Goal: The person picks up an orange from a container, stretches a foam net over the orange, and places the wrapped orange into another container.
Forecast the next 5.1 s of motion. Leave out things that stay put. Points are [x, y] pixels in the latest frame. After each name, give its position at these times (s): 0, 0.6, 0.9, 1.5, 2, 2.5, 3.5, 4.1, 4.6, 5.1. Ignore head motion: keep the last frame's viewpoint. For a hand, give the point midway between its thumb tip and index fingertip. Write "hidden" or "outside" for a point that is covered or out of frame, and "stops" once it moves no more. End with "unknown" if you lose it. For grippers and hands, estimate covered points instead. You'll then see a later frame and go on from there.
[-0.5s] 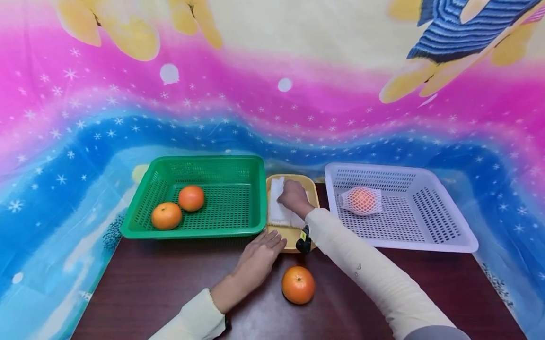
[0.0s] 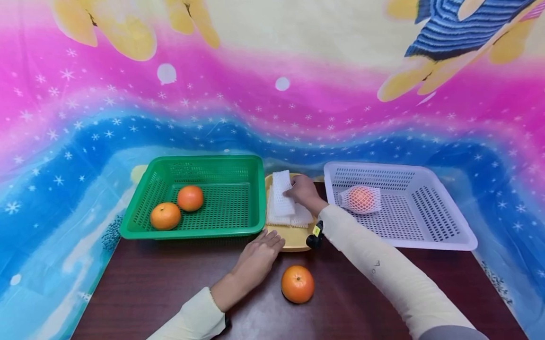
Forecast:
white foam net: [283, 194] [300, 184] [306, 186] [308, 212] [306, 234] [314, 223] [309, 220] [294, 224] [294, 222] [290, 227]
left hand: [282, 246] [282, 247] [282, 247] [284, 247] [285, 247] [288, 241] [295, 229] [289, 219] [291, 224] [291, 226]
right hand: [291, 193] [306, 181] [313, 186] [313, 214] [312, 235] [319, 226] [312, 220] [303, 233] [302, 229] [302, 224]

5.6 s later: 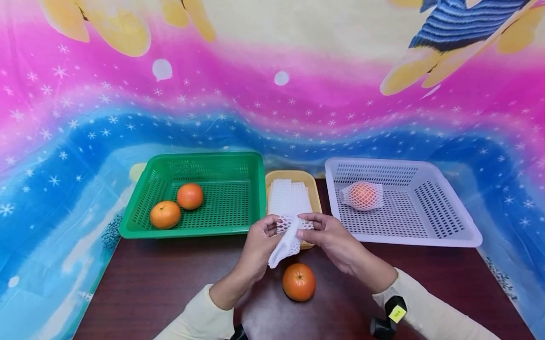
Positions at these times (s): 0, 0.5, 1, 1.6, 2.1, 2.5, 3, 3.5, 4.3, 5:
white foam net: [289, 237] [296, 239] [303, 217] [305, 240] [306, 239] [303, 257] [300, 281] [297, 279] [298, 280] [299, 285]
left hand: [293, 230] [289, 228] [284, 212] [282, 212] [281, 223] [284, 245] [283, 262] [283, 268] [283, 263] [288, 287]
right hand: [300, 227] [306, 227] [326, 209] [324, 232] [338, 227] [331, 242] [321, 265] [315, 266] [317, 265] [308, 291]

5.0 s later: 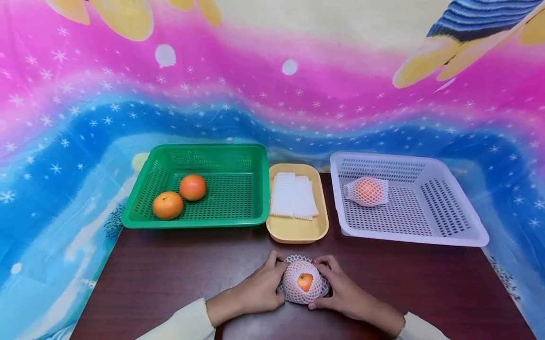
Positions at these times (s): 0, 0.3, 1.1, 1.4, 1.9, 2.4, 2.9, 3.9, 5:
orange: [301, 280] [302, 281] [304, 268] [304, 264] [303, 252] [307, 246] [306, 245] [334, 228] [374, 216]
white foam net: [301, 280] [301, 279] [304, 270] [304, 268] [304, 257] [306, 249] [305, 247] [334, 228] [371, 216]
left hand: [290, 281] [296, 287] [301, 266] [302, 260] [303, 246] [304, 239] [304, 238] [322, 232] [360, 232]
right hand: [310, 286] [309, 286] [311, 270] [313, 269] [314, 252] [315, 244] [314, 244] [343, 225] [379, 216]

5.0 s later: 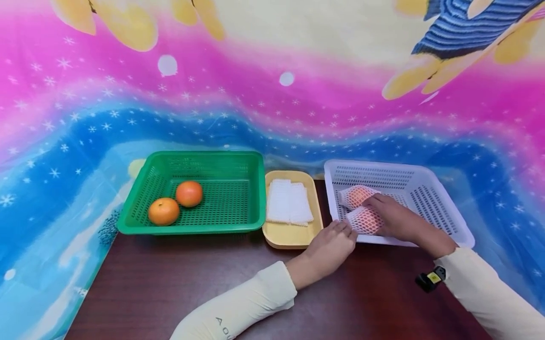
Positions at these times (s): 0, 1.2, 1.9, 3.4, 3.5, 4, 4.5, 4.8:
orange: [189, 194] [189, 194] [189, 194] [188, 193] [188, 194] [186, 197] [190, 197] [190, 174]
left hand: [354, 236] [354, 235] [355, 239] [152, 227] stops
right hand: [372, 220] [372, 220] [371, 221] [183, 188] [181, 189] [181, 201] [189, 202] [189, 179]

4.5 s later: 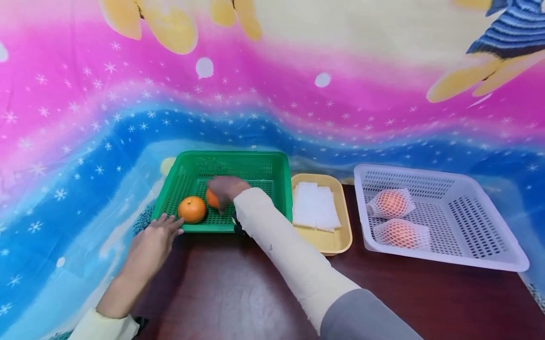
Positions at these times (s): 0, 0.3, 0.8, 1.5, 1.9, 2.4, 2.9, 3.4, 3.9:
orange: [217, 196] [219, 174] [272, 164] [334, 183] [354, 213] [346, 262] [328, 280] stops
left hand: [181, 226] [183, 226] [183, 226] [184, 225] [185, 226] [185, 227] [185, 228] [185, 227] [198, 221]
right hand: [216, 201] [218, 179] [269, 160] [330, 178] [351, 211] [344, 264] [327, 284] [323, 280] [334, 271]

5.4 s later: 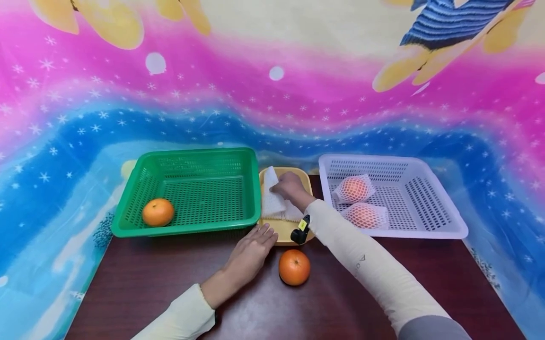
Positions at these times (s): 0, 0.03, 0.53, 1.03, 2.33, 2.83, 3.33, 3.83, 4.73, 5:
white foam net: [273, 192] [273, 190] [278, 178] [284, 178] [309, 199] [309, 210] [296, 217] [287, 229] [285, 248] [290, 249]
left hand: [274, 242] [274, 242] [274, 242] [275, 241] [291, 239] [292, 220] [291, 217] [291, 225] stops
right hand: [275, 190] [274, 189] [282, 174] [287, 174] [311, 197] [308, 215] [304, 224] [298, 222] [302, 230] [298, 232]

